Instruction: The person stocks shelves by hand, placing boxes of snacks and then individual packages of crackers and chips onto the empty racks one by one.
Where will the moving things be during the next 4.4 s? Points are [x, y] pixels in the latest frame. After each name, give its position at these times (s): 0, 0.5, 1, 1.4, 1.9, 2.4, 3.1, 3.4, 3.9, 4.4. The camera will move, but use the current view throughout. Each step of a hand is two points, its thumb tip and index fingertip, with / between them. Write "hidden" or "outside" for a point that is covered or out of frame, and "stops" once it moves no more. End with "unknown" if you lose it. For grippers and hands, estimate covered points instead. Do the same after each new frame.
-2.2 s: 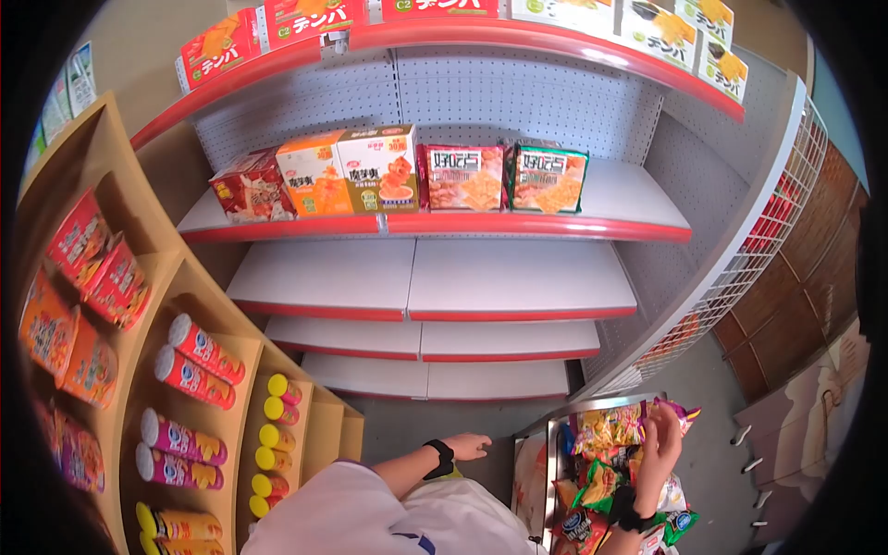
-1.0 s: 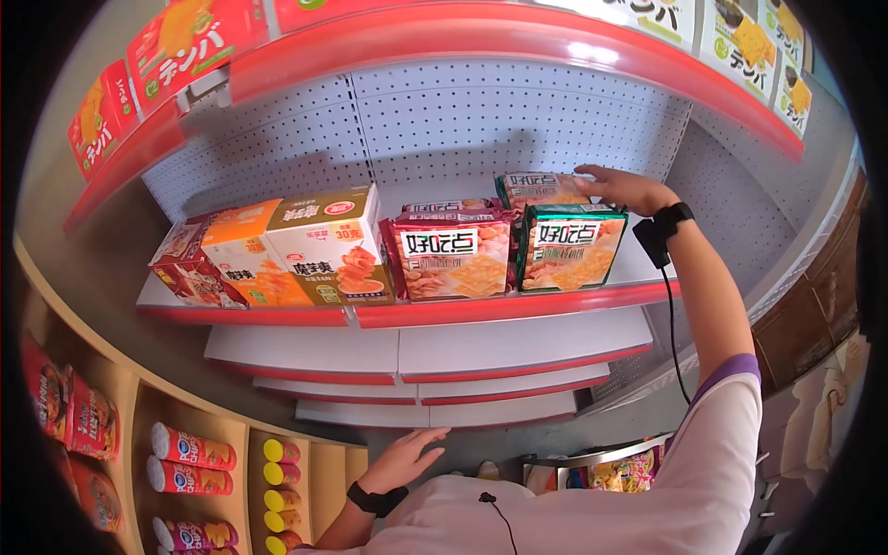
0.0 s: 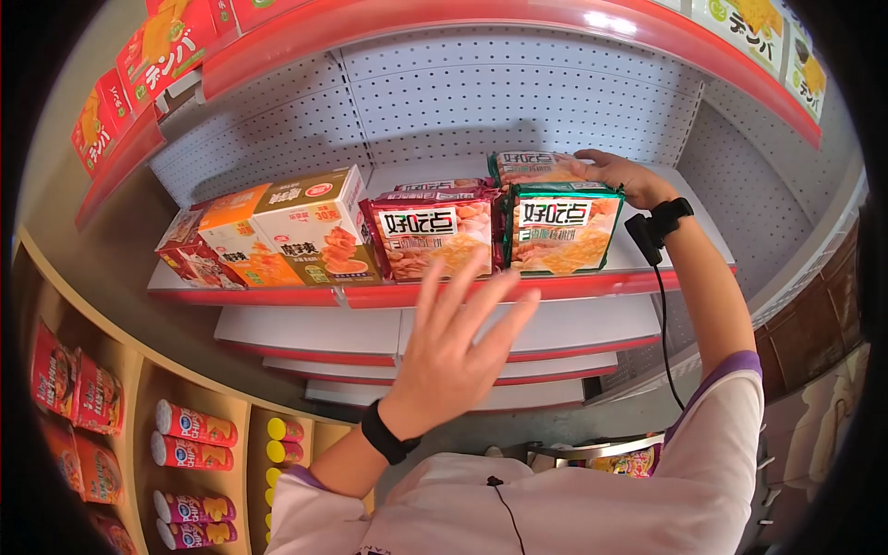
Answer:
green cracker pack: [562, 230] [560, 228] [608, 243] [608, 261] [646, 240] [693, 231] [662, 233] [596, 232] [579, 235] [587, 230]
green cracker pack: [537, 169] [540, 176] [540, 176] [542, 183] [636, 169] [694, 190] [656, 165] [609, 146] [556, 173] [561, 172]
left hand: [499, 330]/[530, 291] [507, 276]/[517, 222] [574, 262]/[579, 219] [560, 290]/[571, 251] [611, 261]/[617, 216] [685, 228]/[683, 197] [641, 228]/[638, 192] [569, 228]/[564, 193] [531, 259]/[563, 200] [549, 236]/[590, 183]
right hand: [571, 163]/[576, 164] [589, 223]/[564, 181] [638, 173]/[603, 152] [567, 187]/[561, 157] [652, 181]/[648, 139] [703, 203]/[700, 179] [675, 171]/[670, 148] [631, 142]/[628, 119] [582, 165]/[575, 138] [585, 177]/[574, 161]

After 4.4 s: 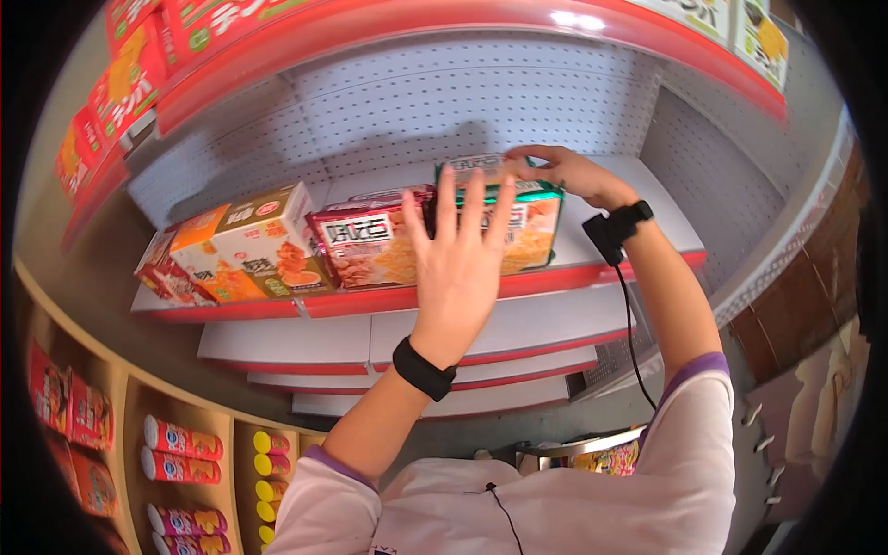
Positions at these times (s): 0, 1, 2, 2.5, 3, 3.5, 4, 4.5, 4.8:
green cracker pack: [486, 171] [559, 200] stops
white snack bag: hidden [649, 497] [649, 497] [649, 497] [649, 497] [643, 506] [669, 531] outside [557, 548]
left hand: [473, 237]/[508, 178] [519, 414]/[542, 408] [564, 547]/[576, 532] outside/[584, 548] outside/[531, 541] [477, 548]/[493, 529] [524, 548]/[541, 528] outside/[570, 538] outside/[551, 532]
right hand: [517, 172]/[509, 158] [574, 453]/[579, 448] [602, 547]/[602, 541] outside/[632, 553] [703, 533]/[703, 529] [678, 521]/[676, 520] [693, 553]/[692, 553] outside [626, 554]/[629, 554]

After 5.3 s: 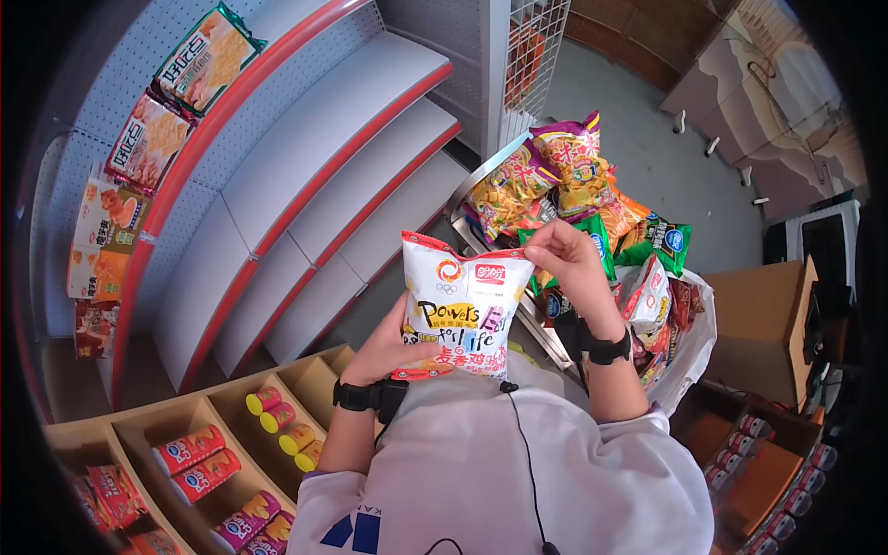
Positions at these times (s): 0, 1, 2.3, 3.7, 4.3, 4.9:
white snack bag: [458, 308] [510, 282] [424, 232] [276, 111] [267, 111] [267, 111]
white snack bag: [647, 296] [647, 296] [647, 296] [647, 296] [633, 276] [670, 298]
left hand: [444, 350]/[434, 289] [495, 318]/[484, 262] [390, 241]/[400, 229] [264, 114]/[267, 113] [264, 151]/[250, 148] [445, 186]/[446, 176]
right hand: [528, 250]/[531, 251] [566, 247]/[562, 241] [591, 247]/[583, 241] [486, 235]/[486, 234] [623, 306]/[655, 287] [673, 316]/[696, 310]

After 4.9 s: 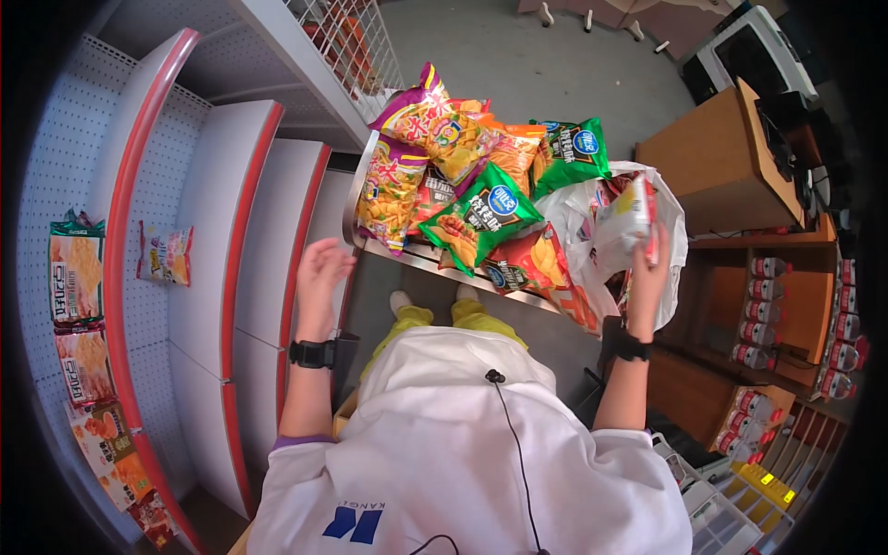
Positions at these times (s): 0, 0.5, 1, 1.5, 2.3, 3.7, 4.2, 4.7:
white snack bag: [626, 222] [495, 220] [284, 292] [183, 293] [192, 277] [201, 275] stops
left hand: [337, 252]/[333, 239] [489, 314]/[478, 239] [323, 323]/[260, 291] [183, 308]/[177, 301] [203, 297]/[186, 296] [219, 291]/[196, 284] [280, 294]/[260, 281] [337, 325]/[327, 309]
right hand: [637, 243]/[659, 221] [566, 245]/[549, 214] [320, 317]/[317, 265] [355, 286]/[353, 259] [384, 276]/[385, 256] [582, 163]/[605, 159] [545, 131]/[555, 113] [448, 126]/[447, 100]

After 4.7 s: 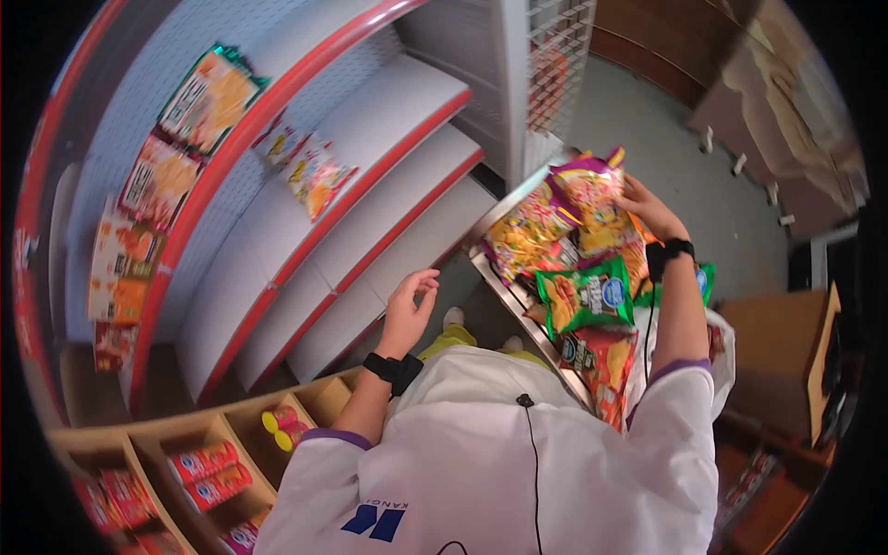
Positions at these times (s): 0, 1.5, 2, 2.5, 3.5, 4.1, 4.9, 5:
purple and yellow snack bag: [595, 201] [651, 149] [508, 200] [486, 229] [387, 44] [392, 30] stops
purple and yellow snack bag: [529, 230] [529, 230] [529, 230] [529, 230] [529, 230] [529, 230] [547, 215] [560, 200]
left hand: [432, 289]/[434, 272] [468, 266]/[472, 248] [510, 263]/[479, 201] [488, 285]/[473, 234] [383, 49]/[370, 47] [426, 82]/[423, 68] [484, 197]/[489, 182] [489, 193]/[493, 173]
right hand: [613, 198]/[617, 177] [680, 156]/[680, 132] [546, 196]/[544, 173] [529, 239]/[532, 198] [550, 255]/[563, 250] [540, 239]/[549, 232] [571, 205]/[585, 206] [582, 197]/[595, 197]

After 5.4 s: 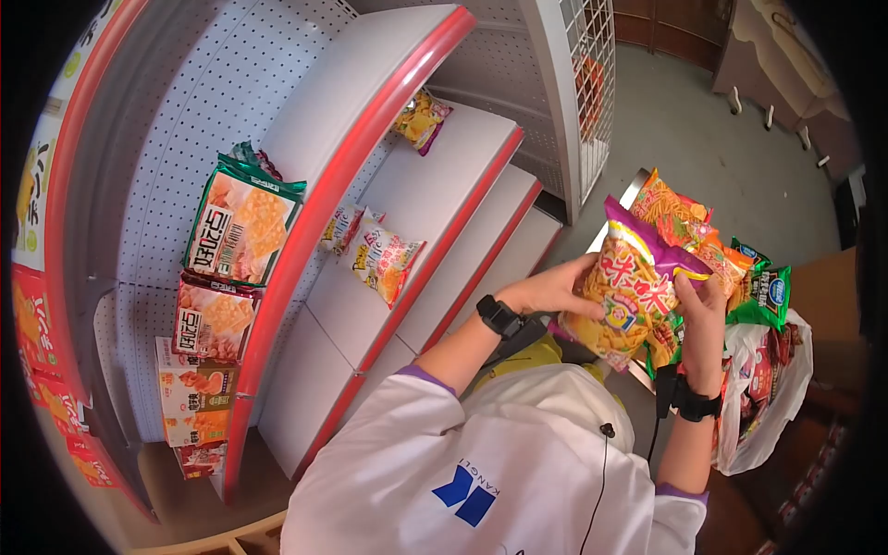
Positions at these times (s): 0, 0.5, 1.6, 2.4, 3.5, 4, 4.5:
purple and yellow snack bag: [629, 287] [455, 131] stops
orange snack bag: [672, 211] [672, 211] [672, 211] [672, 211] [668, 223] [679, 236] [583, 281]
left hand: [603, 315]/[614, 256] [459, 145]/[434, 133] [455, 134]/[440, 129] [623, 293]/[625, 280] [535, 333]/[535, 322] [632, 296]/[620, 270] [591, 301]/[573, 275]
right hand: [680, 276]/[684, 256] [665, 284]/[663, 270] [662, 335]/[663, 325] [689, 348]/[684, 341] [669, 214]/[681, 200] [701, 240]/[705, 217] [606, 297]/[620, 260]

